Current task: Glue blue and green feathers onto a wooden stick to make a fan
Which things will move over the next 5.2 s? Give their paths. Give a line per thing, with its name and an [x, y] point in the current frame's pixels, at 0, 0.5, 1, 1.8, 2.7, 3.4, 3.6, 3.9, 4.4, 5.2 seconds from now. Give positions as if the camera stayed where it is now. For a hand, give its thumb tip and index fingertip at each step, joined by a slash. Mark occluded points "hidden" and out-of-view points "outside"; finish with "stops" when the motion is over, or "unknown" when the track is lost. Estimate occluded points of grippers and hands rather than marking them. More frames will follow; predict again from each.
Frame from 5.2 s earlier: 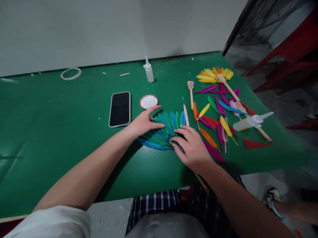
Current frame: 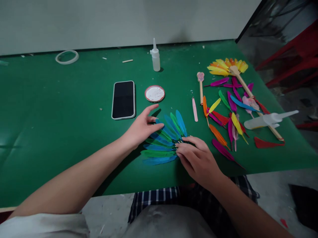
blue and green feather fan with wooden handle: [169, 140] [170, 140] [175, 127] [204, 144] [217, 159] [216, 161] [217, 162] [218, 162] [216, 159] [193, 143]
left hand: [164, 125]/[159, 106] [160, 121]/[154, 105] [141, 160]/[145, 167] [209, 162]/[202, 158] [223, 178]/[215, 169] [228, 186]/[220, 173] [229, 183]/[221, 174] [225, 180]/[219, 173] [221, 175]/[217, 170] [201, 169]/[198, 159]
right hand: [182, 155]/[176, 152] [189, 154]/[188, 147] [195, 153]/[195, 152] outside [260, 164]/[249, 151] [257, 158]/[241, 148] [252, 155]/[240, 151] [257, 158]/[245, 153] [253, 151]/[243, 140] [255, 188]/[247, 177]

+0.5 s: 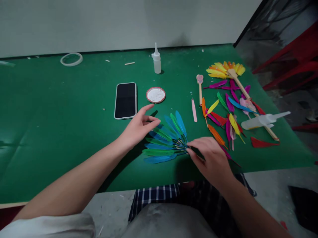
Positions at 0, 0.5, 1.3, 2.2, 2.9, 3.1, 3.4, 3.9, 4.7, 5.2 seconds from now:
blue and green feather fan with wooden handle: [170, 139] [176, 127] [202, 142] [214, 156] [213, 158] [214, 158] [215, 159] [213, 156] [192, 141] [179, 130]
left hand: [160, 121]/[155, 106] [143, 158]/[146, 165] [207, 159]/[200, 155] [219, 173]/[212, 166] [224, 180]/[217, 170] [225, 178]/[218, 171] [222, 176]/[217, 170] [218, 171]/[215, 168] [199, 165]/[196, 156] [190, 147]/[184, 147]
right hand: [189, 152]/[187, 146] [194, 151]/[194, 151] [301, 164]/[312, 131] [252, 158]/[243, 148] [250, 153]/[236, 146] [246, 151]/[235, 148] [250, 154]/[240, 150] [247, 147]/[239, 138] [248, 182]/[241, 171] [188, 172]/[185, 160]

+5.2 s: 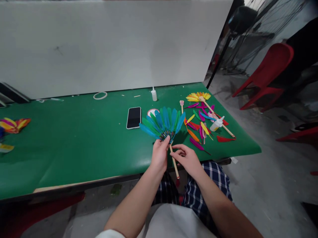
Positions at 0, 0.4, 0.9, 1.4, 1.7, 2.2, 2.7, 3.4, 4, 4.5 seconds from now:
blue and green feather fan with wooden handle: [165, 128] [166, 134] [161, 140] stops
left hand: [170, 136]/[169, 138] [137, 131]/[133, 125] [152, 127]/[150, 123] [156, 133]/[154, 123] [157, 134]/[155, 124] [157, 135]/[155, 125] [157, 134]/[156, 125] [156, 137]/[154, 125] stops
right hand: [171, 153]/[171, 149] [182, 147]/[181, 147] [174, 144]/[172, 140] [174, 146]/[172, 141] [174, 145]/[171, 143] [174, 146]/[171, 142] [174, 145]/[170, 142] [170, 147]/[167, 142] [168, 147]/[167, 143] [167, 149]/[166, 143]

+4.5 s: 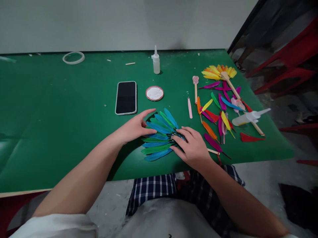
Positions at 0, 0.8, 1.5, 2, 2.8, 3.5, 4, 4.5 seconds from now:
right hand: [173, 147]/[172, 138] [174, 147]/[173, 138] [177, 146]/[174, 137] [176, 146]/[174, 137] [176, 145]/[173, 138] [182, 137]/[180, 133] [176, 135]/[175, 136] [176, 135]/[176, 137]

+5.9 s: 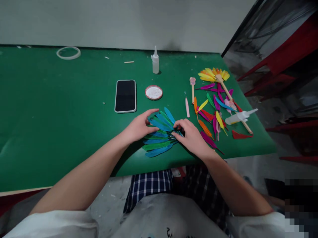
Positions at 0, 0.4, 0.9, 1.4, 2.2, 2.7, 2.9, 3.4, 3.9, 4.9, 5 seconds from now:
blue and green feather fan with wooden handle: [164, 134] [164, 134] [164, 134] [165, 134] [177, 83] [184, 90] [183, 91] [182, 92] [183, 94] [180, 96] [180, 95]
left hand: [159, 129]/[159, 110] [159, 129]/[159, 110] [159, 129]/[159, 110] [161, 128]/[158, 110] [186, 104]/[184, 105] [189, 113]/[187, 106] [188, 114]/[187, 107] [185, 112]/[183, 110] [185, 112]/[182, 112] [183, 111]/[180, 111] [183, 111]/[180, 111]
right hand: [175, 134]/[175, 129] [175, 143]/[172, 135] [174, 142]/[171, 135] [185, 141]/[183, 139] [193, 108]/[194, 104] [196, 100]/[193, 100] [195, 101]/[193, 100] [192, 104]/[191, 100] [193, 102]/[191, 99] [194, 103]/[192, 103] [194, 103]/[192, 104]

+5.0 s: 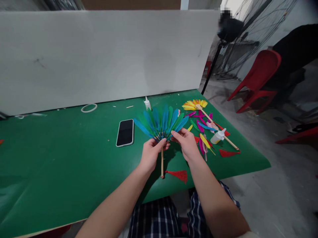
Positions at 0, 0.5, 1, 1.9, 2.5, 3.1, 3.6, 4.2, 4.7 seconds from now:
blue and green feather fan with wooden handle: [162, 128] [162, 128] [162, 128] [163, 127] [152, 123] [141, 133] [152, 144] [160, 153] [160, 153]
left hand: [166, 139]/[165, 139] [167, 140]/[166, 140] [166, 139]/[165, 138] [167, 141]/[165, 138] [158, 136]/[157, 134] [120, 130]/[133, 120] [116, 140]/[138, 131] [152, 172]/[150, 160] [141, 168]/[135, 155]
right hand: [173, 132]/[173, 133] [172, 132]/[173, 132] [176, 130]/[174, 132] [170, 134]/[171, 134] [165, 141]/[162, 143] [163, 158]/[161, 155] [171, 171]/[169, 162] [173, 174]/[169, 164] [174, 174]/[169, 164]

